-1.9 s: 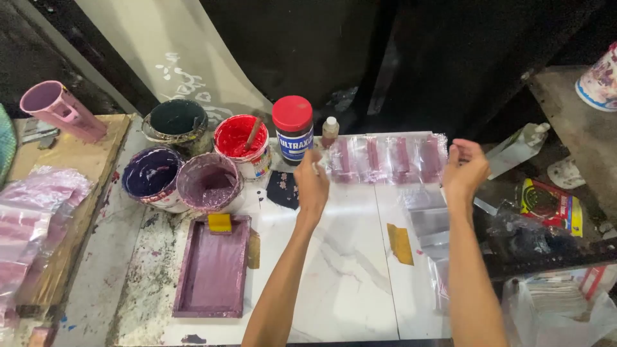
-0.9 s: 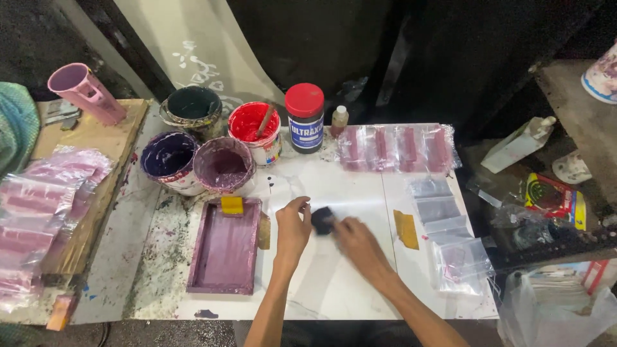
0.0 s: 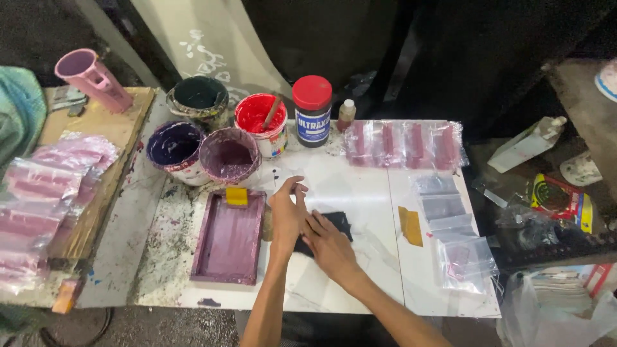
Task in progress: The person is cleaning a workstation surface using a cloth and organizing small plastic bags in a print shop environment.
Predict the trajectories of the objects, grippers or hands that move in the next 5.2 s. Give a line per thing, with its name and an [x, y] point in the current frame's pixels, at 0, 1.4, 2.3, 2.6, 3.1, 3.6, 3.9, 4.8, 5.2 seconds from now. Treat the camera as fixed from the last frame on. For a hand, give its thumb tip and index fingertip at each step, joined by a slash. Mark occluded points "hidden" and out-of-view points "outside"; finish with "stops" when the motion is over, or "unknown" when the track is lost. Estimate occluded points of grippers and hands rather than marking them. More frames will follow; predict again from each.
black cloth with pink flower prints: [326, 232] [351, 201] [315, 196] [308, 203] [327, 201] [310, 229] [304, 257] [346, 234] [348, 231]
left hand: [296, 187]/[304, 181] [315, 196]/[317, 183] [286, 187]/[292, 165] [278, 188]/[285, 163] [286, 193]/[289, 169] [283, 197]/[288, 170] [285, 199]/[290, 174] [331, 208]/[316, 225] [348, 230]/[335, 204]
right hand: [304, 238]/[302, 217] [343, 206]/[337, 195] [307, 204]/[293, 189] [297, 209]/[279, 198] [324, 214]/[307, 197] [292, 234]/[287, 209] [311, 265]/[284, 257] [346, 224]/[339, 221] [352, 216]/[345, 214]

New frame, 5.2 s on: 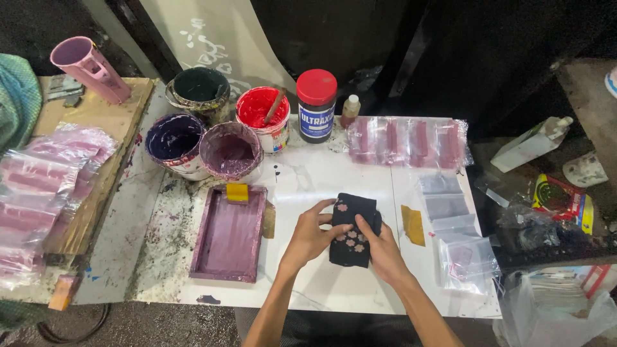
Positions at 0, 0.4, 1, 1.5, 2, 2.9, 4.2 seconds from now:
black cloth with pink flower prints: [353, 230] [367, 209] [365, 236] [389, 235] [377, 194] [309, 184] [346, 215]
left hand: [353, 230]/[339, 202] [321, 200]/[316, 188] [318, 197]/[311, 186] [317, 195]/[310, 185] [308, 195]/[298, 180] [277, 187]/[275, 174] [306, 188]/[302, 180]
right hand: [357, 215]/[349, 212] [364, 223]/[359, 219] [367, 252]/[344, 225] [383, 248]/[384, 217] [362, 202]/[364, 182] [302, 195]/[285, 191] [333, 224]/[325, 205]

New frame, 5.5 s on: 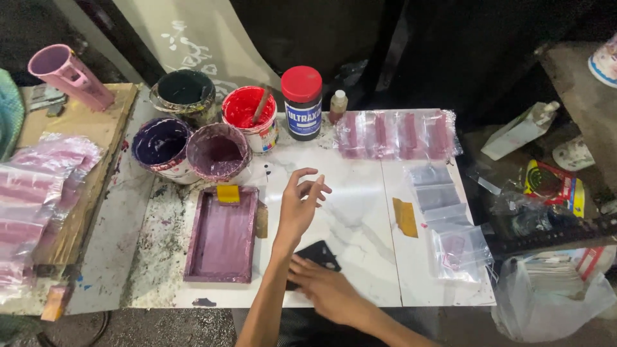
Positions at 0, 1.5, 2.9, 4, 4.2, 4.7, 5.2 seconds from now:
black cloth with pink flower prints: [314, 262] [303, 167] stops
clear plastic bag strip: hidden hidden [445, 207] [447, 209] [447, 209] [440, 202] [419, 216]
left hand: [322, 179]/[318, 173] [284, 193]/[291, 174] [318, 205]/[321, 188] [351, 217]/[354, 203] [383, 217]/[393, 202] [417, 183]/[424, 183] [371, 177]/[381, 179]
right hand: [298, 289]/[284, 276] [309, 183]/[310, 171] [424, 195]/[423, 187] [433, 196]/[434, 195] [431, 194]/[434, 192] [438, 208]/[448, 189] [439, 211]/[440, 181]

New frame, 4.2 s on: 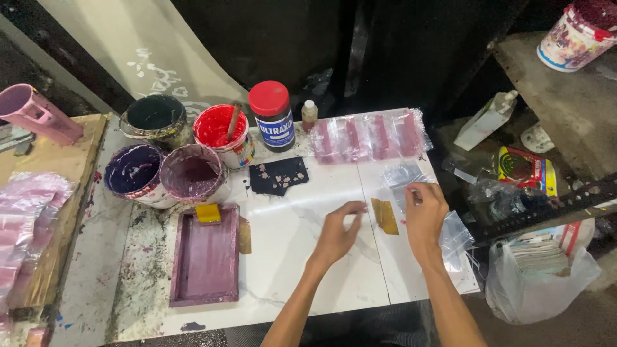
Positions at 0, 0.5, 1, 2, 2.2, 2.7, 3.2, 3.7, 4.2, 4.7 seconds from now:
clear plastic bag strip: [418, 204] [410, 199] [392, 215] [316, 229] [316, 229] [315, 236] [313, 237] [309, 232] stops
left hand: [359, 219]/[367, 204] [387, 183]/[395, 182] [342, 182]/[352, 182] [267, 216]/[264, 213] [263, 221]/[255, 216] [265, 236]/[255, 227] [256, 245]/[257, 240] [255, 241]/[248, 238] stops
right hand: [403, 192]/[404, 190] [409, 205]/[415, 186] [411, 207]/[408, 179] [357, 225]/[354, 199] [359, 227]/[357, 199] [361, 222]/[365, 198] [368, 225]/[366, 222] [362, 218]/[358, 211] [365, 217]/[361, 208] [367, 221]/[363, 213]

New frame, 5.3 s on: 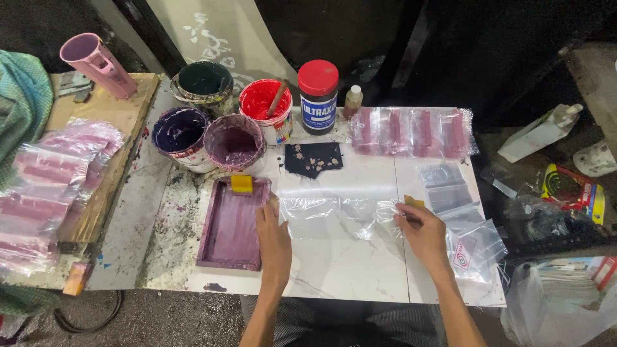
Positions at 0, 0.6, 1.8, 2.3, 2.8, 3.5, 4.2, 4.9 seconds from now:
left hand: [286, 225]/[279, 217] [277, 229]/[277, 206] [275, 229]/[276, 207] [273, 232]/[279, 211] [272, 233]/[277, 208] [336, 227]/[334, 206] [333, 228]/[325, 203] [309, 221]/[285, 202]
right hand: [394, 216]/[396, 206] [399, 217]/[398, 206] [399, 219]/[398, 208] [398, 219]/[399, 209] [400, 220]/[400, 211] [370, 224]/[359, 205] [361, 231]/[365, 202] [361, 228]/[366, 201]

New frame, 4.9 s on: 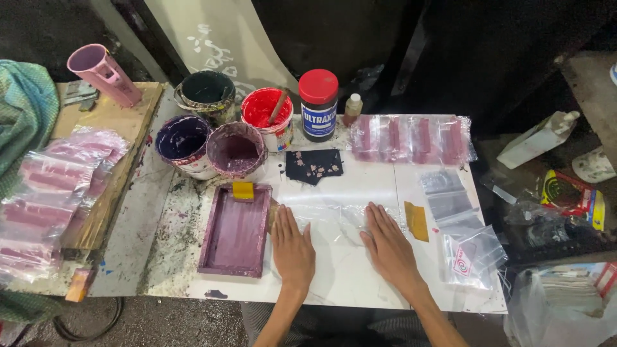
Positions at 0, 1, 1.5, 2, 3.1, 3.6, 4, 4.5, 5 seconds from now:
left hand: [310, 227]/[287, 209] [278, 230]/[277, 205] [277, 220]/[286, 206] [274, 221]/[283, 206] [279, 226]/[290, 209] [279, 225]/[288, 208] [276, 226]/[286, 208] [278, 221]/[282, 204] [283, 230]/[295, 223]
right hand: [362, 234]/[367, 208] [299, 253]/[288, 230] [286, 259]/[277, 239] [297, 243]/[291, 219] [295, 255]/[287, 234] [303, 270]/[286, 248] [302, 246]/[291, 219] [291, 273]/[280, 246] [306, 230]/[296, 209]

